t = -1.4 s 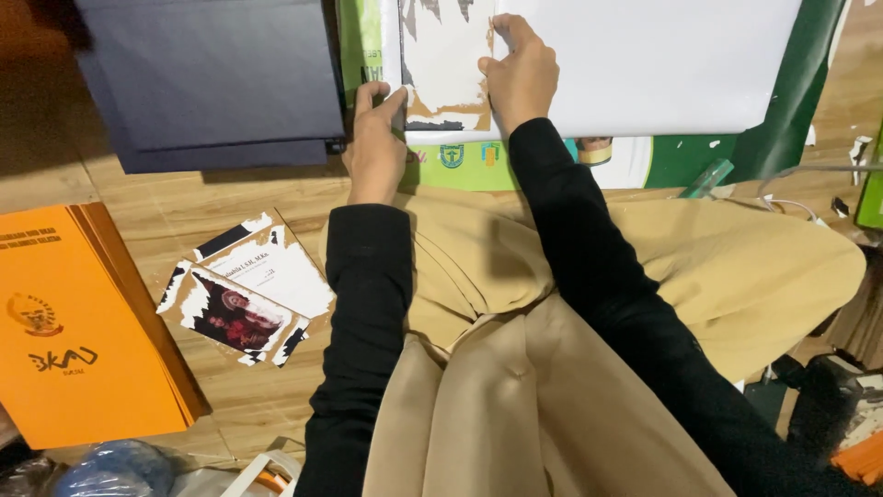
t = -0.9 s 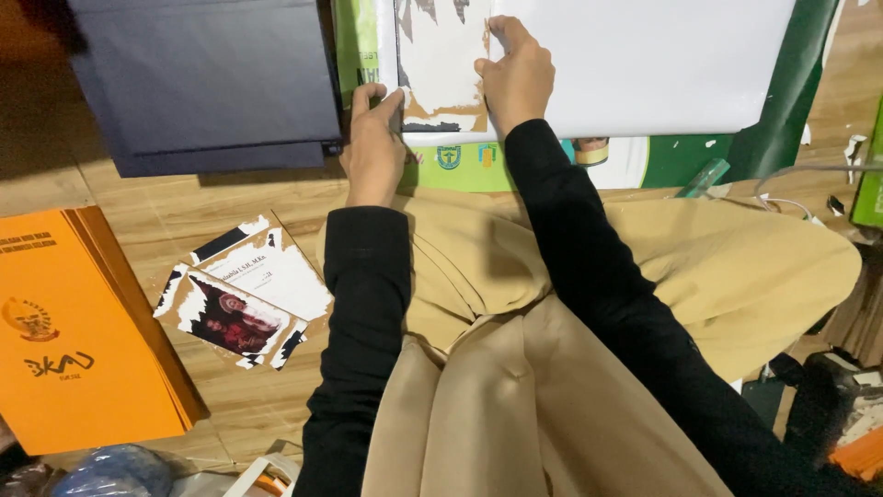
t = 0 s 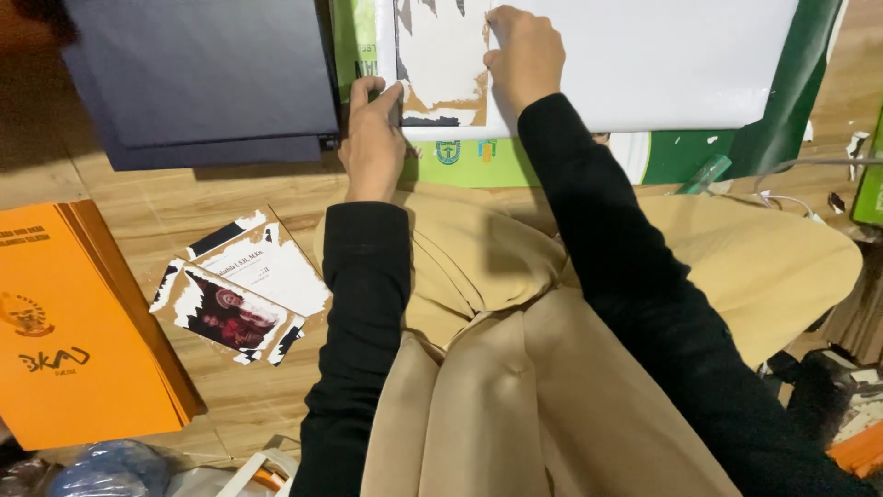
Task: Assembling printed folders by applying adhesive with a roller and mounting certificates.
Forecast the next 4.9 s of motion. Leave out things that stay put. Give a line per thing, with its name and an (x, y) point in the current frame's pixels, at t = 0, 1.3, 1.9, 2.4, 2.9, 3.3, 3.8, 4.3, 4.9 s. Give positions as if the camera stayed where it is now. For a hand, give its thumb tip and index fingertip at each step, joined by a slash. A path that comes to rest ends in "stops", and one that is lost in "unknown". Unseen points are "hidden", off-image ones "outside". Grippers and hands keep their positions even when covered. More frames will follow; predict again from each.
narrow peeled cardboard panel: (441, 51) (441, 45) (437, 46) (439, 44) (440, 48) (434, 41) (431, 30) (423, 50) (423, 50)
left hand: (383, 127)/(398, 93) (382, 129)/(397, 86) (381, 131)/(395, 88) (381, 129)/(394, 84) (381, 132)/(391, 86) (386, 91)/(383, 80) (385, 38)/outside (383, 76)/outside (393, 12)/outside
right hand: (494, 50)/(496, 16) (505, 47)/(495, 10) (504, 47)/(494, 10) (506, 44)/(503, 22) (498, 104)/(490, 102) (481, 74)/(488, 48) (463, 47)/outside (465, 39)/outside (466, 24)/outside

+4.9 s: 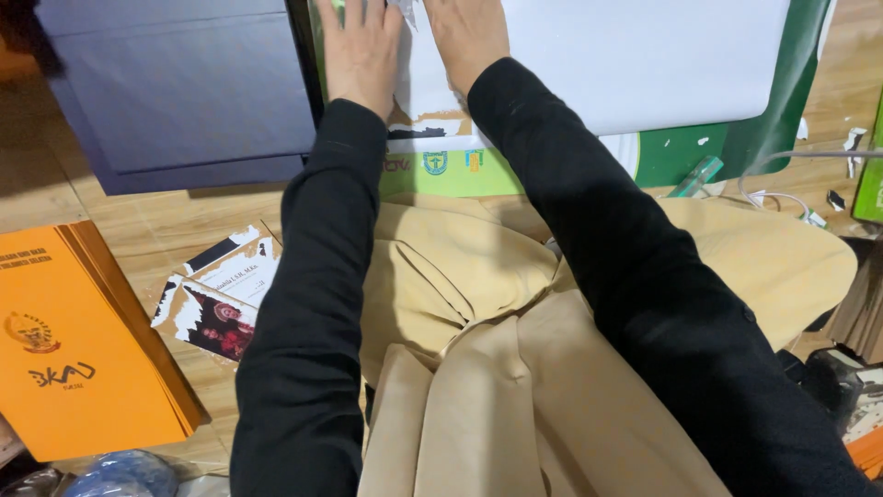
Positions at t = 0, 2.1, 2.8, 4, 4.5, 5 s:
large cardboard panel with gold lettering: (240, 273) (268, 363) (472, 354) (630, 44) (575, 61) (574, 66)
left hand: (381, 36)/(383, 7) (251, 357)/(219, 313) (540, 287)/(520, 252) (466, 89)/(433, 20) (469, 122)/(455, 43) (462, 125)/(454, 48)
right hand: (456, 43)/outside outside (587, 325)/(581, 231) (717, 78)/(739, 32) (658, 94)/(669, 53) (636, 100)/(688, 51)

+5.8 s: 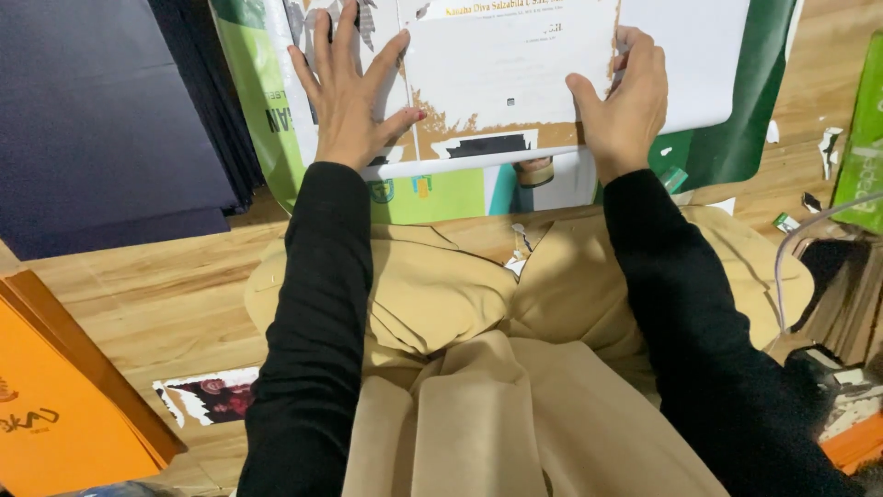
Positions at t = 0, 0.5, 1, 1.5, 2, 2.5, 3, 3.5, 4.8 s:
large cardboard panel with gold lettering: (513, 58) (510, 59) (506, 60) (498, 62) (496, 64) (497, 60) (500, 62) (497, 62) (480, 52)
right hand: (579, 81)/(618, 35) (576, 82)/(616, 38) (578, 82)/(614, 43) (579, 83)/(617, 42) (576, 83)/(617, 36) (572, 84)/(611, 39) (572, 81)/(612, 39) (574, 79)/(619, 34) (611, 70)/(617, 26)

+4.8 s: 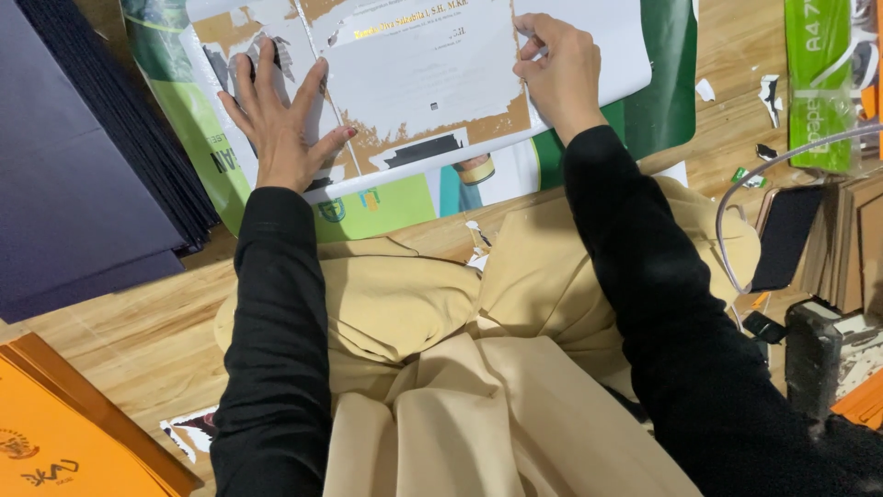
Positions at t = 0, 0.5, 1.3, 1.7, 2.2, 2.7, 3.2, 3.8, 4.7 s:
large cardboard panel with gold lettering: (417, 69) (418, 68) (418, 69) (447, 60) stops
cardboard panel with dark red photo: (197, 432) (197, 432) (197, 432) (197, 432) (197, 432) (234, 432) (239, 419) (182, 441) (490, 246)
left hand: (362, 132)/(325, 66) (360, 133)/(324, 68) (359, 135)/(324, 68) (343, 106)/(330, 54) (224, 389)/(174, 432) (259, 396)/(224, 440) (244, 403)/(225, 448) (167, 472)/(176, 424) (379, 184)/(377, 183)
right hand: (526, 65)/(519, 25) (524, 66)/(517, 26) (523, 62)/(517, 39) (540, 55)/(529, 58) (537, 138)/(528, 125) (540, 188)/(535, 176) (524, 221)/(515, 211) (434, 290)/(435, 283) (498, 229)/(507, 197)

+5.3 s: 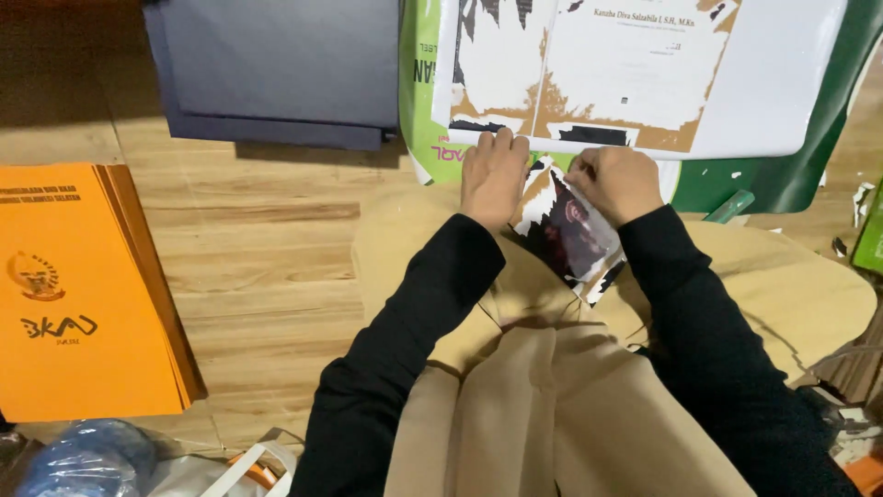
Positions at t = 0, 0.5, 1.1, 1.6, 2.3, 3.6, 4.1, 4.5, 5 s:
left hand: (520, 167)/(518, 163) (517, 159)/(510, 159) (444, 125)/(441, 115) (444, 129)/(447, 124) (442, 131)/(449, 127) (441, 130)/(441, 126) (437, 138)/(439, 126) (432, 139)/(437, 124) (429, 133)/(433, 123)
right hand: (576, 179)/(583, 175) (553, 117)/(553, 125) (550, 123)/(550, 126) (543, 122)/(543, 127) (541, 123)/(539, 126) (535, 133)/(542, 137) (537, 141)/(537, 135) (544, 130)/(550, 133) (534, 133)/(545, 136)

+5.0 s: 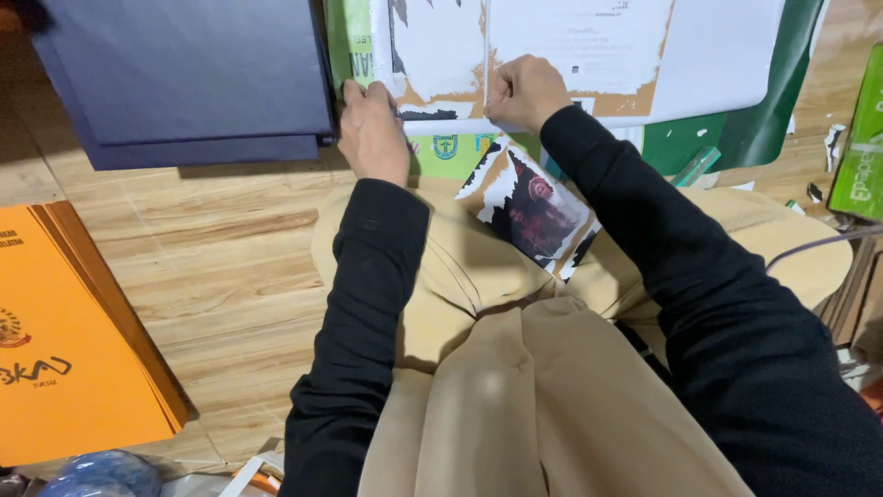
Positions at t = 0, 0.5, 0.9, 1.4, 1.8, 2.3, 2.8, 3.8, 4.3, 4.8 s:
large white paper sheet: (581, 41) (581, 41) (581, 41) (581, 41) (581, 41) (612, 36) (620, 32) (600, 31) stops
left hand: (381, 120)/(383, 110) (377, 118)/(379, 107) (375, 111)/(379, 103) (379, 119)/(382, 102) (443, 106)/(457, 85) (469, 110)/(483, 77) (477, 114)/(488, 76) (467, 112)/(473, 74) stops
right hand: (496, 108)/(506, 109) (495, 111)/(505, 110) (494, 112)/(502, 111) (496, 110)/(504, 109) (505, 106)/(502, 112) (701, 105)/(700, 103) (652, 115)/(665, 107) (484, 112)/(502, 66) (496, 115)/(506, 76) (484, 112)/(496, 74)

